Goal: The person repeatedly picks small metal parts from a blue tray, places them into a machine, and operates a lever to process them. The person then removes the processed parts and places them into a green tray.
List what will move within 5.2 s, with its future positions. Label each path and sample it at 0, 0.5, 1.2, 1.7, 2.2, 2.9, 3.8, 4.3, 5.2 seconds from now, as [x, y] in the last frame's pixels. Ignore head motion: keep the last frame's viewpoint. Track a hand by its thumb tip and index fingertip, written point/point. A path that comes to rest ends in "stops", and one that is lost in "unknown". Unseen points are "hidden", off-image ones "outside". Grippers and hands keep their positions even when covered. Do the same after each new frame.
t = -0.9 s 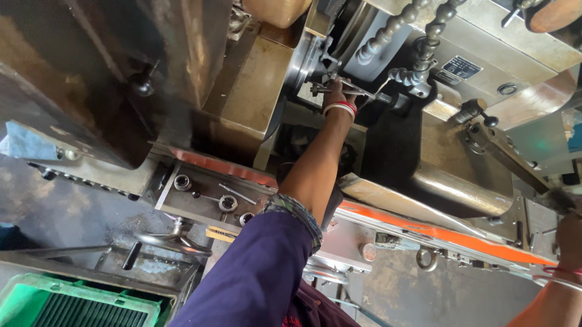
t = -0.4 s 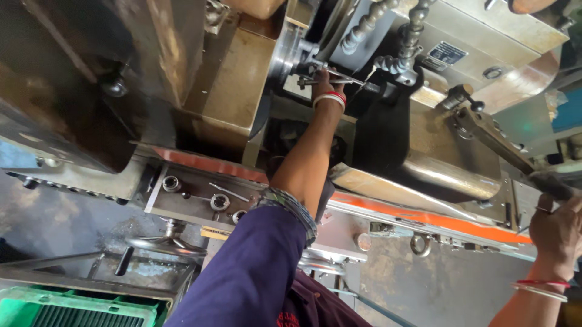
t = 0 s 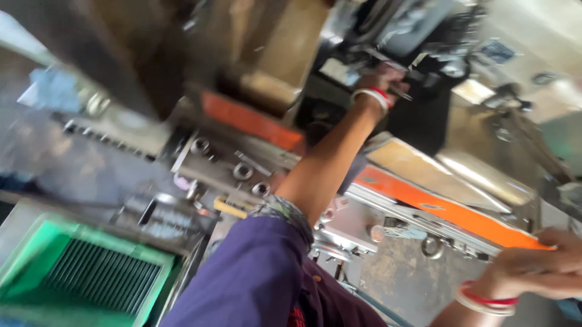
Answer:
slim steel shaft: [397, 92] [285, 140] [39, 245] [17, 272] [28, 283] hidden hidden hidden hidden
slim steel shaft: hidden hidden hidden hidden hidden hidden outside [75, 323] [105, 295]
small metal clamp: [303, 73] [204, 97] [12, 251] outside hidden hidden hidden outside [84, 259]
thin hex key: hidden hidden hidden hidden [18, 264] hidden hidden [123, 289] [119, 310]
left hand: [390, 54]/[392, 51] [228, 110]/[200, 88] [16, 229]/[33, 240] outside/[3, 278] outside outside outside outside [70, 260]/[91, 257]
right hand: [517, 221]/[522, 224] [218, 175]/[219, 150] [55, 232]/[69, 250] [36, 277]/[48, 271] [34, 280]/[23, 276] [50, 292]/[53, 287] outside/[73, 325] [132, 310]/[120, 288] [117, 324]/[133, 309]

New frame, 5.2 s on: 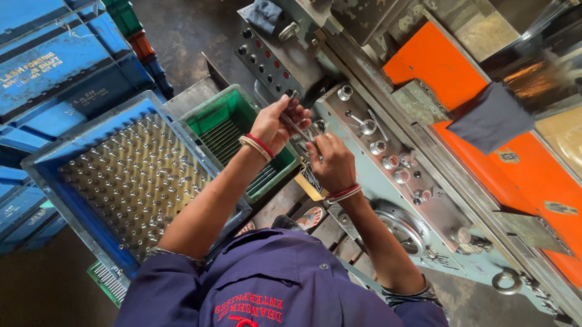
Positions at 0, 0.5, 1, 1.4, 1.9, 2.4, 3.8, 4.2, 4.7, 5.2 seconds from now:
slim steel shaft: hidden hidden hidden hidden hidden hidden hidden [559, 64] [526, 105] [525, 103]
slim steel shaft: [296, 128] [313, 136] [314, 144] [307, 160] [236, 165] [270, 133] hidden hidden [556, 77] [558, 80]
small metal clamp: [290, 101] [291, 119] [292, 132] [293, 143] [231, 143] [273, 110] hidden hidden [533, 58] [536, 59]
thin hex key: [310, 137] [316, 150] [311, 157] hidden hidden hidden hidden hidden hidden hidden
left hand: [284, 96]/[294, 102] [308, 110]/[304, 125] [314, 127]/[310, 143] [313, 140]/[309, 149] [233, 126]/[235, 130] [279, 95]/[280, 97] [546, 79]/[538, 76] [568, 67]/[560, 74] [566, 55]/[556, 67] [561, 48]/[552, 61]
right hand: [306, 145]/[316, 143] [326, 155]/[323, 152] [320, 158]/[322, 148] [302, 182]/[315, 191] [354, 211]/[355, 221] [421, 260]/[426, 259] outside outside outside outside

